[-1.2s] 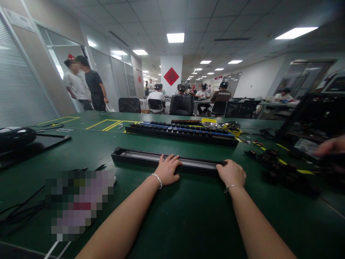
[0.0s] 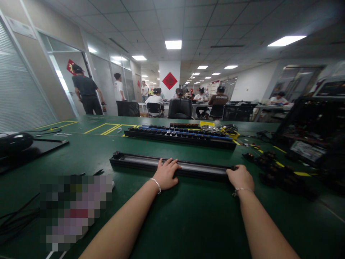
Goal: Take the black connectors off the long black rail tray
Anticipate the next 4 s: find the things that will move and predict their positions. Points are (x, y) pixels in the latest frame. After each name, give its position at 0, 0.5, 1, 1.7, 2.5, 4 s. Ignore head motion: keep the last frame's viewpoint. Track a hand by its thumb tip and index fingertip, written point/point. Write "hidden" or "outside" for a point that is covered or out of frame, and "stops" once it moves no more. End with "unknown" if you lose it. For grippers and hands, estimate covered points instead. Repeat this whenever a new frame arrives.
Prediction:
small black connector: (234, 168) (240, 169) (249, 173) stops
small black connector: (116, 155) (116, 155) (116, 155) (116, 155) hidden (124, 154)
right hand: (228, 169)/(234, 167) (235, 170)/(240, 168) (244, 173)/(249, 171) (231, 162)/(232, 166) (203, 168)/(205, 176) (202, 168)/(204, 176)

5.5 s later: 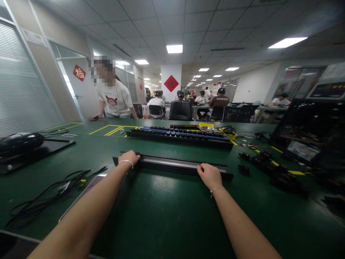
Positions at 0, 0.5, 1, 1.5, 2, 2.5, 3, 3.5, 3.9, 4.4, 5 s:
small black connector: (137, 154) (140, 155) (143, 156) (146, 156) (152, 157) (154, 158) (159, 158) (164, 159) (168, 159) (172, 160) (176, 161)
left hand: (140, 156)/(134, 156) (142, 156)/(138, 156) (146, 157)/(142, 157) (149, 157)/(145, 157) (156, 158)/(151, 159) (158, 158)/(154, 160) (162, 159)/(158, 160) (166, 161)/(162, 160) (168, 162)/(166, 161) (171, 164)/(170, 162) (172, 169)/(172, 161)
right hand: (199, 166)/(201, 173) (199, 166)/(201, 173) (198, 167)/(200, 172) (195, 170)/(199, 170) (195, 170)/(199, 171) (195, 170)/(198, 171) (195, 170)/(198, 170) (195, 170)/(196, 170) (195, 170)/(195, 169) (189, 170)/(188, 164) (179, 165)/(183, 159)

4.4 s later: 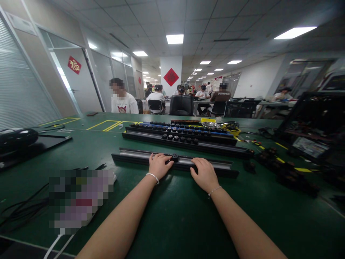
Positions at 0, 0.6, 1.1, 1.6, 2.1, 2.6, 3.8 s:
small black connector: (175, 158) (179, 158) (182, 158) (183, 158) (186, 158) (191, 159) (203, 160)
left hand: (173, 161)/(171, 159) (174, 166)/(174, 158) (175, 168)/(176, 158) (174, 171)/(176, 157) stops
right hand: (192, 167)/(191, 161) (182, 162)/(185, 155) (179, 158)/(181, 156) (180, 159)/(182, 157) (184, 159)/(186, 159) (189, 159)/(191, 160) (200, 161)/(202, 163)

